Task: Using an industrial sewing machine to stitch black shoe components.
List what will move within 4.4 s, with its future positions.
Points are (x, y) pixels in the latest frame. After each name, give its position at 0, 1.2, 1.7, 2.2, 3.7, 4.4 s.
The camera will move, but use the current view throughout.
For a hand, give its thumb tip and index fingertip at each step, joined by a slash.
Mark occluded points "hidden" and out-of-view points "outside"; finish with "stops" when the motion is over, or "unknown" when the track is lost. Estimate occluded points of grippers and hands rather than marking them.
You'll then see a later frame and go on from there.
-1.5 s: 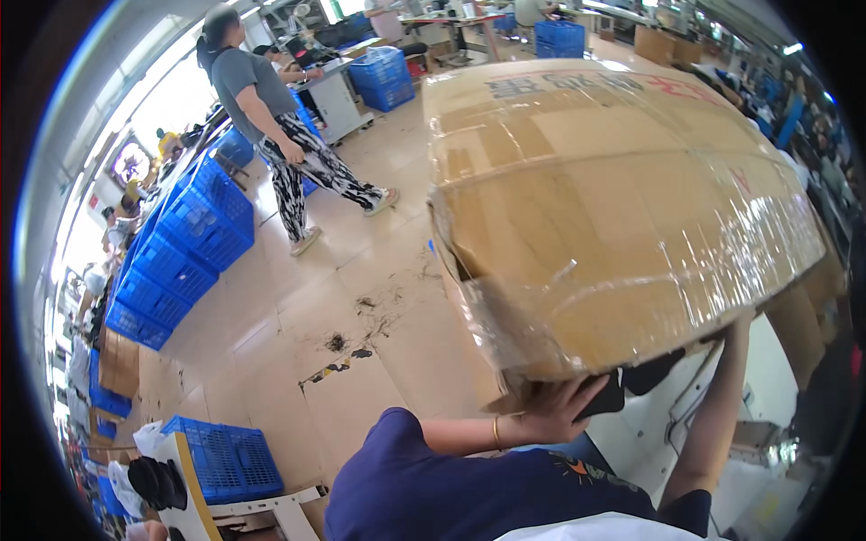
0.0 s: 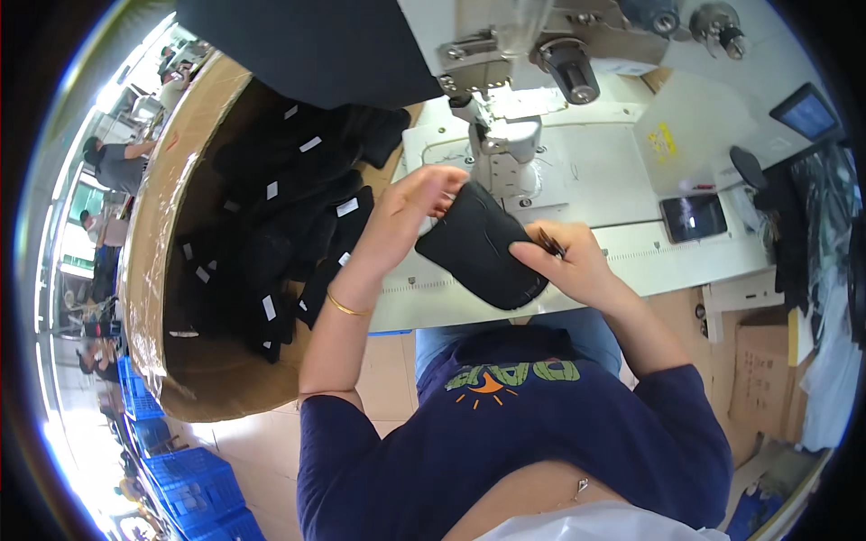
metal thread snips: (549, 243) (525, 209) (523, 188) (515, 160) (539, 153) (559, 176)
black shoe tongue piece: (483, 246) (457, 165) (456, 160) (447, 139) (452, 147) (464, 148)
left hand: (446, 176)/(462, 183) (420, 148)/(418, 129) (455, 177)/(472, 158) (443, 154)/(464, 130) (475, 181)/(482, 160) (464, 161)/(470, 138)
right hand: (511, 251)/(522, 258) (488, 189)/(502, 223) (488, 175)/(494, 211) (481, 154)/(472, 171) (500, 149)/(501, 188) (530, 163)/(503, 161)

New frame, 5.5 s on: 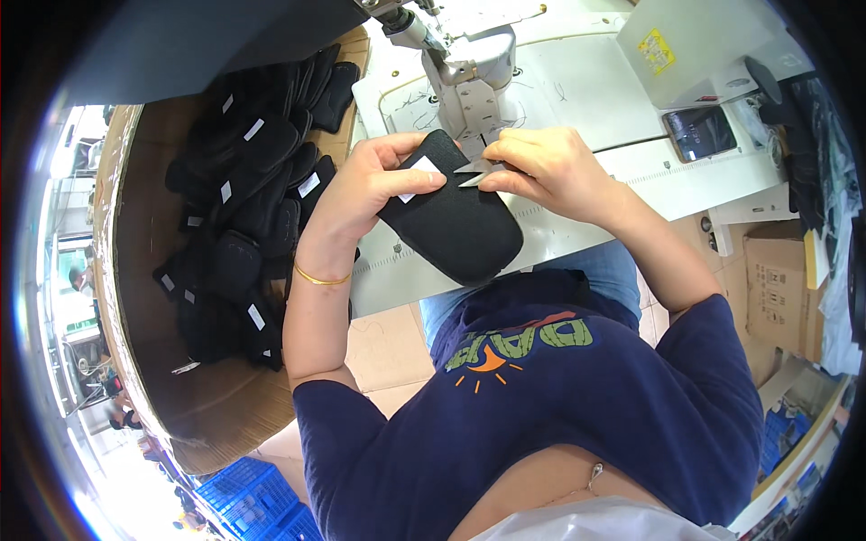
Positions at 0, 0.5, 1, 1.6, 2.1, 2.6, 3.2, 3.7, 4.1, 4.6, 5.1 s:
metal thread snips: (484, 172) (533, 186) (494, 162) (579, 51) (518, 157) (514, 102) (503, 133) (500, 109) (484, 76) (498, 75) (499, 72)
black shoe tongue piece: (452, 211) (471, 172) (455, 209) hidden hidden hidden hidden hidden hidden hidden hidden
black shoe tongue piece: hidden hidden hidden (294, 176) (416, 145) (420, 118) (407, 105) (401, 95) (400, 81) (378, 81) (410, 81)
left hand: (437, 180)/(452, 152) (438, 160)/(453, 143) (439, 182)/(452, 171) (330, 181)/(310, 170) (376, 153)/(362, 115) (387, 65)/(399, 48) (378, 57)/(376, 41) (400, 111)/(410, 87) (393, 98)/(408, 61) (406, 114)/(419, 78) (405, 115)/(414, 64)
right hand: (486, 183)/(493, 158) (498, 200)/(498, 174) (492, 157)/(486, 176) (562, 57)/(577, 73) (479, 156)/(479, 146) (471, 103)/(482, 127) (458, 117)/(476, 158) (460, 100)/(466, 149) (446, 83)/(451, 124) (456, 72)/(452, 106) (462, 71)/(452, 112)

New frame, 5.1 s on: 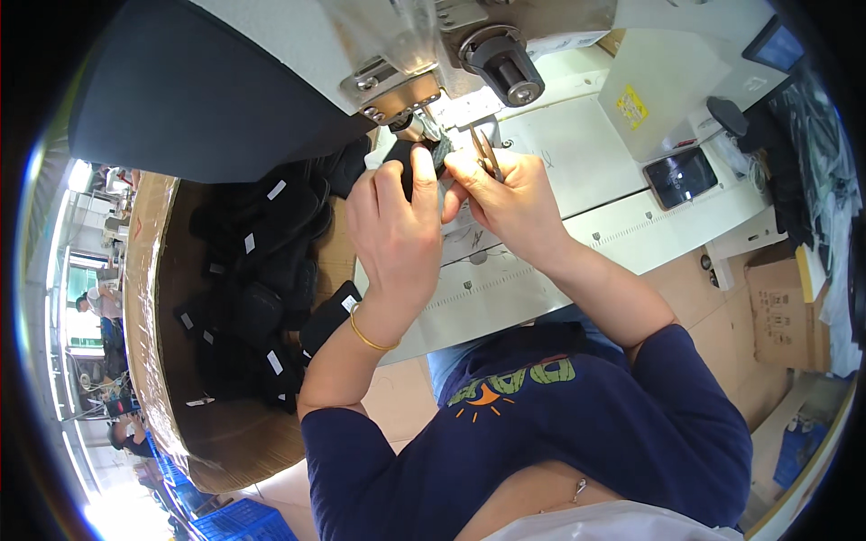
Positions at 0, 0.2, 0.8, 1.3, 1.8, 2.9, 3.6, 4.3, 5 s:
metal thread snips: (486, 156) (486, 154) (499, 146) (511, 156) (496, 211) (474, 229) (580, 89) (503, 211) (490, 213)
black shoe tongue piece: (414, 165) (416, 172) (410, 158) (424, 158) (420, 244) (446, 266) hidden hidden hidden
black shoe tongue piece: (329, 322) (329, 322) (329, 322) (329, 322) (329, 322) (329, 322) (320, 310) (388, 214) (410, 182)
left hand: (411, 193)/(417, 149) (407, 217)/(413, 170) (444, 189)/(444, 166) (446, 186)/(433, 161) (398, 217)/(404, 196) (419, 245)/(436, 230) (353, 304)/(331, 280) (401, 174)/(408, 159) (372, 128)/(371, 113)
right hand: (455, 157)/(448, 192) (451, 159)/(446, 192) (464, 154)/(469, 192) (471, 160)/(462, 185) (481, 211)/(489, 207) (473, 229)/(479, 230) (553, 105)/(569, 119) (471, 212)/(474, 204) (455, 205)/(472, 240)

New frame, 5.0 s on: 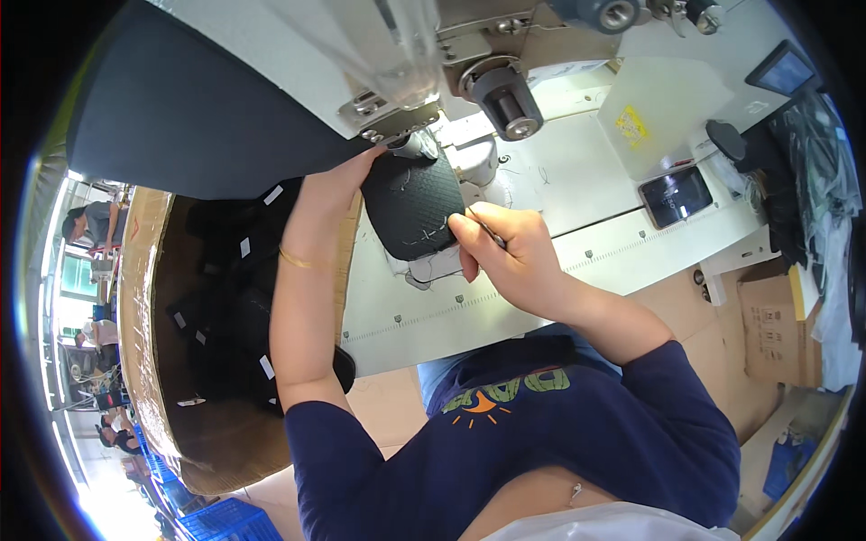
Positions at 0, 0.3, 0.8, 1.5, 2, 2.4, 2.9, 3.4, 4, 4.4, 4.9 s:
metal thread snips: (489, 231) (501, 226) (482, 188) (492, 171) (486, 174) (501, 167) (496, 169) (520, 177) (500, 236) (476, 246) (522, 231)
black shoe tongue piece: (413, 200) (420, 197) (404, 185) (389, 188) (416, 176) (423, 193) (422, 170) (383, 180) (387, 293) (430, 292) (445, 242)
left hand: (377, 138)/(376, 122) (402, 212)/(404, 188) (409, 190)/(423, 169) (428, 205)/(431, 179) (446, 197)/(434, 164) (447, 229)/(447, 207) (453, 195)/(444, 170) (456, 196)/(441, 163) (412, 258)/(423, 222) (419, 261)/(446, 228) (405, 214)/(435, 221)
right hand: (455, 221)/(470, 256) (464, 217)/(475, 252) (451, 191)/(455, 220) (458, 175)/(453, 207) (456, 179)/(450, 209) (464, 177)/(467, 212) (463, 172)/(460, 207) (480, 180)/(468, 204) (477, 244)/(484, 230) (469, 257)/(481, 238) (487, 256)/(490, 240)

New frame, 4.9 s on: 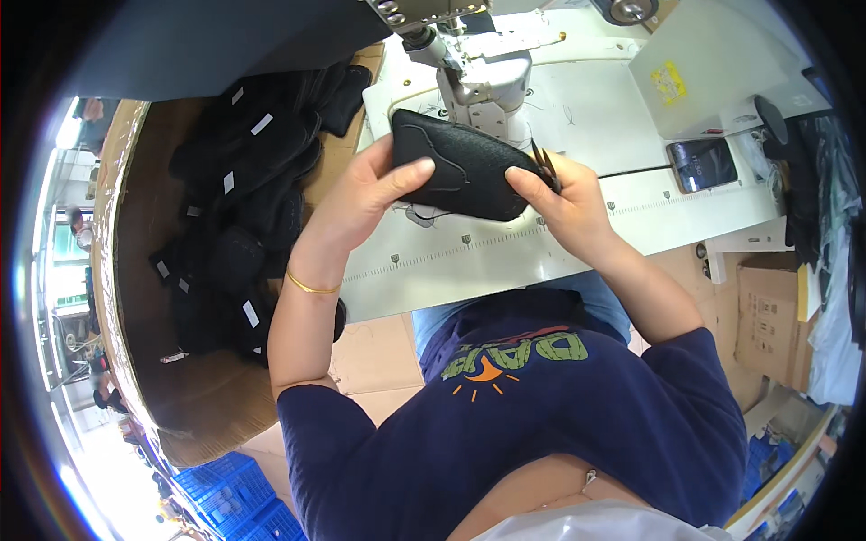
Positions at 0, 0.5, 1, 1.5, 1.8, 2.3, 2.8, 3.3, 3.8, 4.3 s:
metal thread snips: (544, 168) (500, 162) (601, 50) (514, 171) (508, 187) (282, 165) (448, 240) (490, 259) (538, 197) (535, 149)
black shoe tongue piece: (460, 168) (456, 204) hidden hidden hidden hidden hidden hidden hidden hidden
black shoe tongue piece: hidden hidden hidden hidden hidden (308, 142) (443, 228) (485, 211) (430, 152) (426, 129)
bunch of black shoe pieces: hidden hidden (237, 242) (237, 242) (237, 242) (277, 267) (325, 213) (324, 204) (305, 189) (305, 189)
left hand: (407, 139)/(441, 149) (438, 174)/(456, 166) (290, 138)/(279, 121) (311, 143)/(294, 127) (352, 178)/(306, 151) (307, 274)/(245, 287) (412, 241)/(359, 204) (407, 245)/(376, 217) (421, 111)/(422, 97) (413, 67)/(421, 51)
right hand: (501, 192)/(504, 175) (492, 162)/(486, 178) (577, 55)/(586, 70) (488, 176)/(498, 176) (489, 195)/(490, 190) (278, 177)/(269, 167) (442, 228)/(405, 209) (492, 242)/(469, 213) (493, 194)/(496, 200) (492, 140)/(492, 176)

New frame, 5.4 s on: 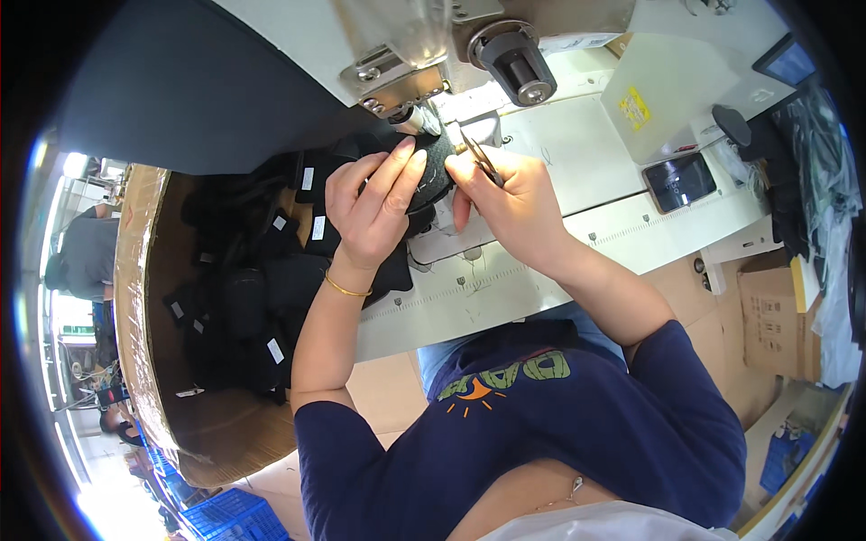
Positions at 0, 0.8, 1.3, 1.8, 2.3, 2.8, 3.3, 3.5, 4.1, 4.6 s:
metal thread snips: (480, 160) (483, 152) (478, 153) (494, 146) (503, 159) (491, 211) (491, 298) (495, 225) (509, 235) (556, 129)
black shoe tongue piece: (403, 168) (388, 157) (406, 171) (410, 151) (420, 155) (416, 238) (433, 258) (442, 233) (472, 266) hidden
left hand: (409, 176)/(420, 154) (422, 178)/(424, 150) (409, 209)/(409, 169) (438, 183)/(436, 159) (431, 177)/(428, 151) (393, 214)/(397, 185) (419, 228)/(435, 213) (411, 223)/(424, 209) (454, 238)/(458, 225) (401, 167)/(375, 149)
right hand: (454, 164)/(463, 207) (452, 154)/(446, 188) (448, 159)/(440, 189) (457, 156)/(456, 189) (463, 162)/(451, 188) (471, 216)/(479, 208) (474, 290)/(482, 253) (484, 234)/(484, 237) (490, 242)/(495, 248) (516, 137)/(533, 151)

